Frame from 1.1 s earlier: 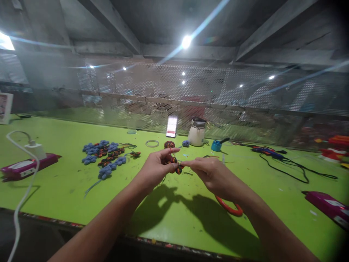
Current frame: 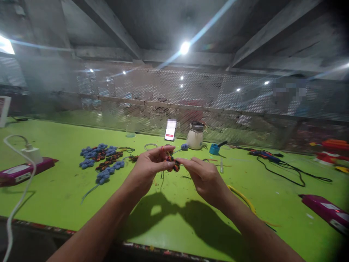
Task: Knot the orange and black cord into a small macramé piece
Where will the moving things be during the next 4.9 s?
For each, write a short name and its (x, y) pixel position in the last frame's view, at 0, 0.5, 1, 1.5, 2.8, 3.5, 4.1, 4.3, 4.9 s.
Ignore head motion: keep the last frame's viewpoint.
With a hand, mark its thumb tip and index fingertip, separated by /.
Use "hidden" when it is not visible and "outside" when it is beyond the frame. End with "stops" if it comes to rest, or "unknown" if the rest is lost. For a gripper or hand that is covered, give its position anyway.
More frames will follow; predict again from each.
green-handled crochet hook: (184, 164) (185, 166) (186, 168) (188, 170) (195, 167) (196, 167) (197, 167) (190, 167) (191, 170)
left hand: (176, 163)/(175, 148) (172, 165)/(171, 160) (179, 169)/(178, 146) (178, 170)/(180, 148) (176, 163)/(172, 145) (175, 161)/(174, 147) (177, 163)/(176, 145) (177, 163)/(179, 151) (180, 166)/(181, 148)
right hand: (189, 169)/(176, 160) (188, 173)/(176, 164) (184, 170)/(177, 164) (182, 171)/(177, 167) (190, 167)/(183, 162) (190, 169)/(184, 167) (191, 169)/(185, 167) (188, 170)/(183, 169) (187, 164)/(182, 163)

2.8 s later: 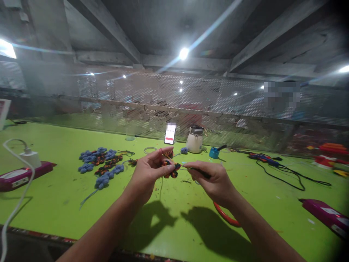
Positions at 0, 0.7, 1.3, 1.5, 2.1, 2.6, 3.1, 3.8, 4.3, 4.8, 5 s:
orange and black cord flower piece: (173, 170) (173, 170) (174, 171) (174, 171) (176, 170) (176, 171) (176, 171) (176, 175) (177, 171) (176, 177) (176, 177)
green-handled crochet hook: (196, 171) (197, 171) (197, 171) (191, 171) (192, 175) (192, 175) (193, 175) (191, 177) (193, 182) (193, 173) (194, 173)
left hand: (177, 167)/(173, 149) (176, 165)/(175, 151) (178, 167)/(177, 149) (178, 167)/(179, 155) (181, 171)/(181, 152) (181, 172)/(179, 150) (179, 167)/(178, 150) (182, 172)/(180, 156) (183, 172)/(184, 155) (180, 174)/(181, 152) (180, 174)/(180, 153)
right hand: (191, 172)/(184, 167) (191, 173)/(184, 171) (192, 173)/(186, 171) (189, 174)/(184, 173) (188, 168)/(183, 168) (188, 169)/(183, 169) (186, 170)/(182, 170) (185, 173)/(181, 174) (186, 169)/(184, 168) stops

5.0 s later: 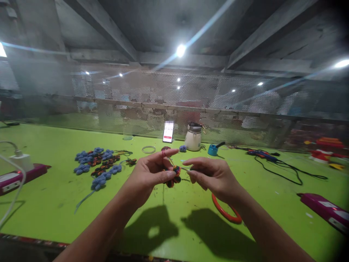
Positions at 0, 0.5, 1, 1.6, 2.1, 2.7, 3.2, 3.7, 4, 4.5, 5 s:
orange and black cord flower piece: (174, 176) (178, 175) (177, 174) (175, 172) (174, 176) (175, 178) (172, 168) (170, 172) stops
green-handled crochet hook: (192, 172) (192, 175) (192, 174) (191, 169) (190, 173) (189, 175) (190, 183) (189, 171) (192, 175) (189, 174) (187, 171)
left hand: (177, 173)/(178, 151) (181, 174)/(182, 154) (177, 175)/(181, 159) (175, 170)/(177, 153) (177, 173)/(180, 158) (181, 175)/(180, 159) (178, 169)/(181, 149) (174, 169)/(176, 149) (172, 170)/(175, 155) (175, 175)/(180, 167) (177, 168)/(177, 159)
right hand: (189, 173)/(183, 165) (185, 171)/(178, 159) (186, 172)/(176, 159) (189, 173)/(179, 162) (194, 178)/(180, 173) (194, 179)/(178, 174) (181, 169)/(178, 168) (185, 173)/(174, 167) (189, 178)/(175, 171) (184, 178)/(175, 172) (183, 175)/(174, 166)

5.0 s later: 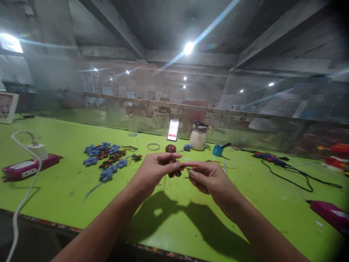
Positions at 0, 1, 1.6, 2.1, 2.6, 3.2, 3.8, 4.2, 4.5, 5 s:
orange and black cord flower piece: (176, 170) (179, 169) (176, 167) (176, 167) (176, 168) (177, 169) (178, 169) (183, 166) (178, 170) (174, 168)
green-handled crochet hook: (192, 169) (194, 173) (199, 167) (200, 168) (202, 168) (194, 167) (194, 173) (196, 177) (194, 177) (199, 167)
left hand: (183, 165)/(183, 157) (185, 164)/(184, 148) (182, 163)/(180, 145) (181, 162)/(180, 146) (181, 161)/(180, 146) (182, 164)/(182, 148) (183, 165)/(182, 147) (183, 167)/(188, 150) (183, 164)/(182, 148) (178, 162)/(178, 144)
right hand: (188, 173)/(180, 163) (190, 167)/(184, 161) (196, 170)/(188, 164) (196, 170)/(188, 167) (195, 170)/(187, 168) (192, 170)/(186, 167) (188, 169)/(182, 164) (187, 166)/(185, 166) (189, 167)/(184, 163) (195, 170)/(188, 164)

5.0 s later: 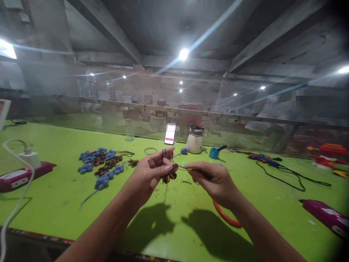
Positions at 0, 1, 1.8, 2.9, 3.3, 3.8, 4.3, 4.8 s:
orange and black cord flower piece: (171, 172) (174, 178) (173, 173) (173, 179) (169, 179) (170, 179) (173, 176) (175, 179)
green-handled crochet hook: (195, 171) (191, 171) (192, 176) (191, 174) (191, 175) (192, 176) (194, 180) (192, 178)
left hand: (175, 167)/(175, 149) (180, 172)/(184, 157) (180, 174)/(180, 148) (180, 173)/(178, 147) (174, 171)/(174, 144) (175, 172)/(178, 149) (183, 176)/(183, 147) (182, 171)/(179, 147)
right hand: (191, 174)/(184, 169) (190, 175)/(184, 171) (186, 175)/(181, 173) (188, 176)/(184, 173) (189, 178)/(184, 174) (189, 180)/(184, 178) (187, 173)/(184, 176) (187, 171)/(184, 173)

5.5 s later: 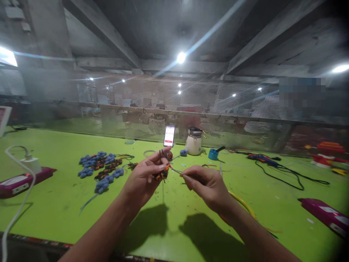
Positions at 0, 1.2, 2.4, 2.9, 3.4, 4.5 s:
orange and black cord flower piece: (162, 173) (165, 175) (170, 181) (164, 179) (159, 174) (175, 178)
left hand: (167, 167)/(171, 149) (170, 168)/(171, 147) (180, 178)/(179, 153) (170, 175)/(171, 152) (165, 167)/(170, 152) (182, 184)/(176, 148)
right hand: (185, 179)/(182, 180) (187, 175)/(184, 173) (182, 174)/(178, 170) (181, 176)/(178, 177) (183, 178)/(179, 178) (185, 168)/(186, 177)

